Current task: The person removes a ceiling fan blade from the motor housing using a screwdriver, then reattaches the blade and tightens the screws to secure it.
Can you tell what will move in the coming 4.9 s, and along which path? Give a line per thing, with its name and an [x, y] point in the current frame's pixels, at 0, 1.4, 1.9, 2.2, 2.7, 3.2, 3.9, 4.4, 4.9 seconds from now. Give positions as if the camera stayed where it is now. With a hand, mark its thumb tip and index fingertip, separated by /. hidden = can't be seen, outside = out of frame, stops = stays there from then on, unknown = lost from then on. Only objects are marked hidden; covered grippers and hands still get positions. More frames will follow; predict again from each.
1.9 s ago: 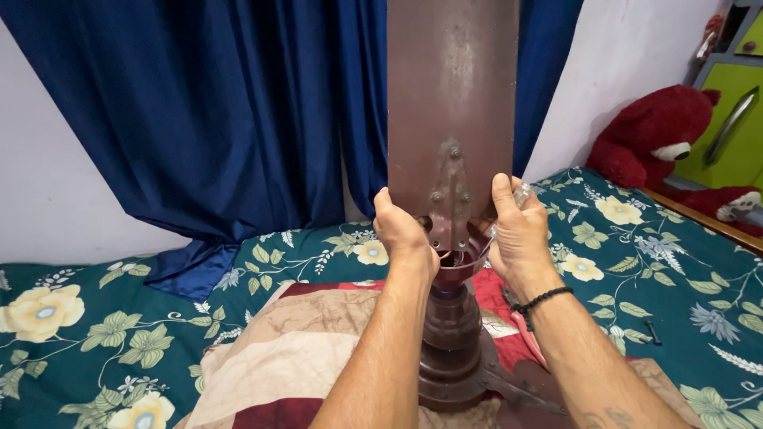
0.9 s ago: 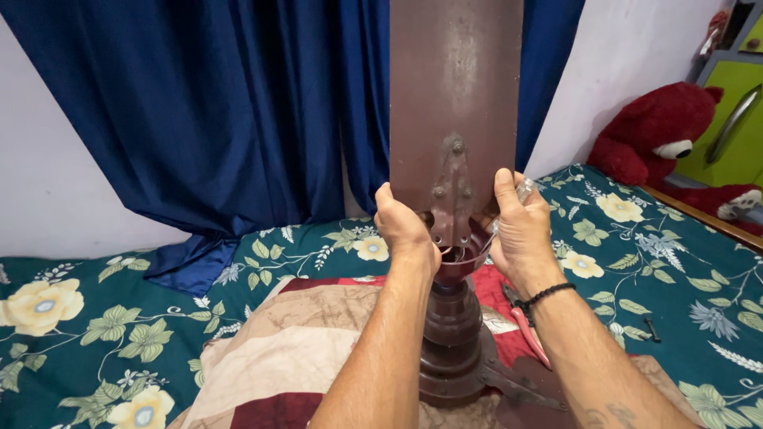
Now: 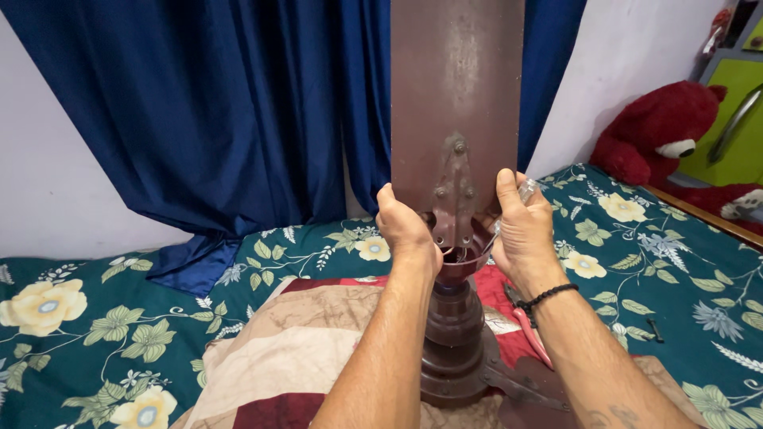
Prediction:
brown fan blade: [457, 83] [457, 81] [455, 73] [455, 72] [460, 76] [460, 77] [443, 76] stops
clear-handled screwdriver: [516, 203] [518, 201] [517, 202] [520, 199] [528, 192] [531, 188] [525, 179] stops
left hand: [385, 183]/[413, 170] [380, 181]/[410, 169] [379, 160]/[411, 155] [396, 171]/[415, 158] [403, 170]/[423, 158] [395, 174]/[418, 162] [391, 172]/[414, 154] [389, 172]/[410, 158] [387, 172]/[407, 157]
right hand: [505, 173]/[497, 173] [505, 174]/[499, 173] [505, 173]/[496, 176] [510, 167]/[504, 171] [521, 159]/[504, 184] [524, 152]/[503, 190] [514, 145]/[501, 187] stops

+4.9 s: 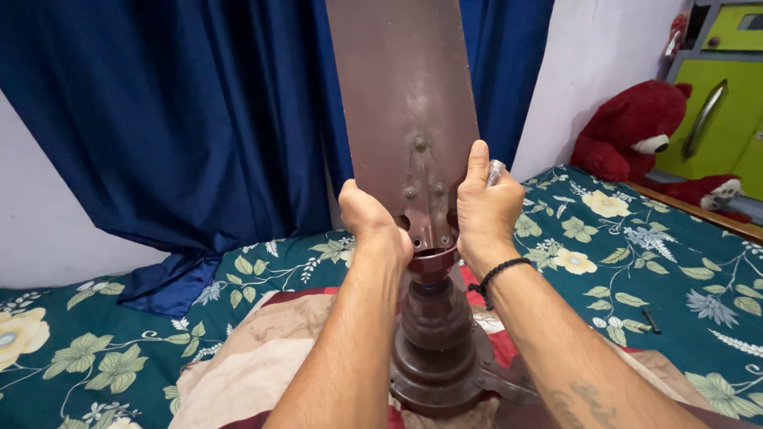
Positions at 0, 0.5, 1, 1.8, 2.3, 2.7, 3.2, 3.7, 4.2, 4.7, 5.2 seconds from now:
brown fan blade: [405, 79] [410, 88] [410, 93] [409, 95] [409, 98] [411, 99] [410, 101] [410, 103] stops

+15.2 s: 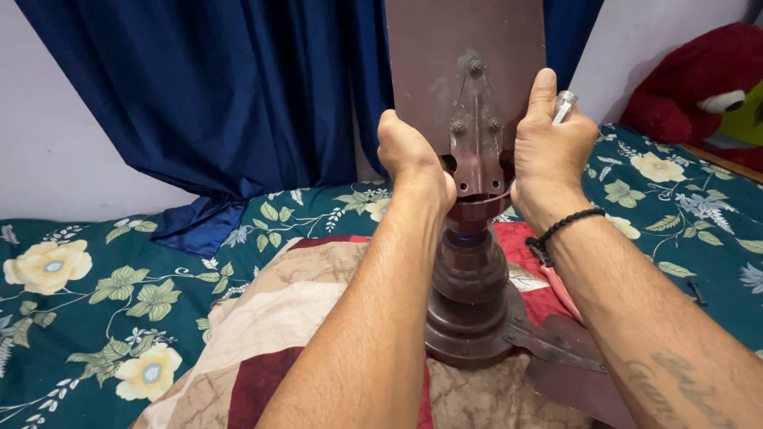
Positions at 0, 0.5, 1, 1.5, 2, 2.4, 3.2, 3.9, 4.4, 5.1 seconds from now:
brown fan blade: [467, 49] [466, 48] [465, 48] [466, 48] [467, 49] [468, 50] [471, 32] [458, 4] [394, 216] [391, 263]
clear-handled screwdriver: [561, 110] [562, 109] [561, 109] [562, 109] [562, 108] [563, 109] [568, 108] [633, 123] outside outside
left hand: [392, 111]/[418, 103] [391, 110]/[417, 102] [393, 110]/[417, 102] [393, 110]/[419, 102] [392, 110]/[418, 103] [393, 112]/[418, 105] [404, 97]/[422, 95] [339, 58]/[404, 39] [309, 367]/[366, 328] [341, 389]/[393, 375]
right hand: [546, 71]/[529, 115] [545, 73]/[529, 117] [546, 71]/[529, 115] [546, 73]/[526, 111] [547, 72]/[529, 116] [548, 72]/[528, 113] [552, 70]/[530, 118] [602, 46]/[549, 77] [519, 390]/[507, 324] [490, 422]/[481, 360]

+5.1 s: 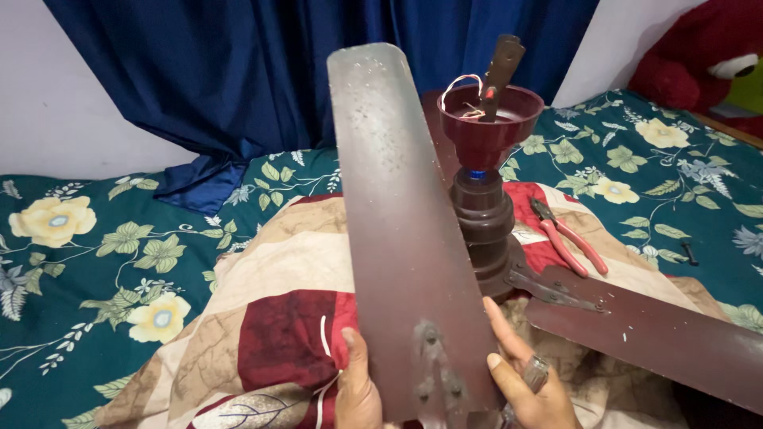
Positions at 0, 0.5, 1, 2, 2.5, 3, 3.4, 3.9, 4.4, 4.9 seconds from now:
brown fan blade: [399, 214] [402, 221] [398, 221] [399, 245] [400, 248] [354, 180] [395, 26] outside outside [717, 9]
clear-handled screwdriver: [528, 384] [506, 365] [506, 343] [472, 339] [482, 329] [489, 309] [571, 189] [710, 139] outside outside
left hand: [349, 331]/[398, 321] [350, 329]/[392, 322] [357, 330]/[393, 331] [401, 325]/[366, 297] [358, 315]/[353, 295] [316, 289]/[320, 264] [334, 167]/[331, 131] [436, 41]/outside [562, 23]/outside [650, 78]/[636, 67]
right hand: [491, 363]/[484, 308] [482, 355]/[493, 333] [484, 329]/[478, 297] [462, 329]/[457, 296] [458, 317]/[442, 316] [457, 295]/[438, 280] [529, 152]/[522, 117] [674, 69]/[668, 35] outside outside

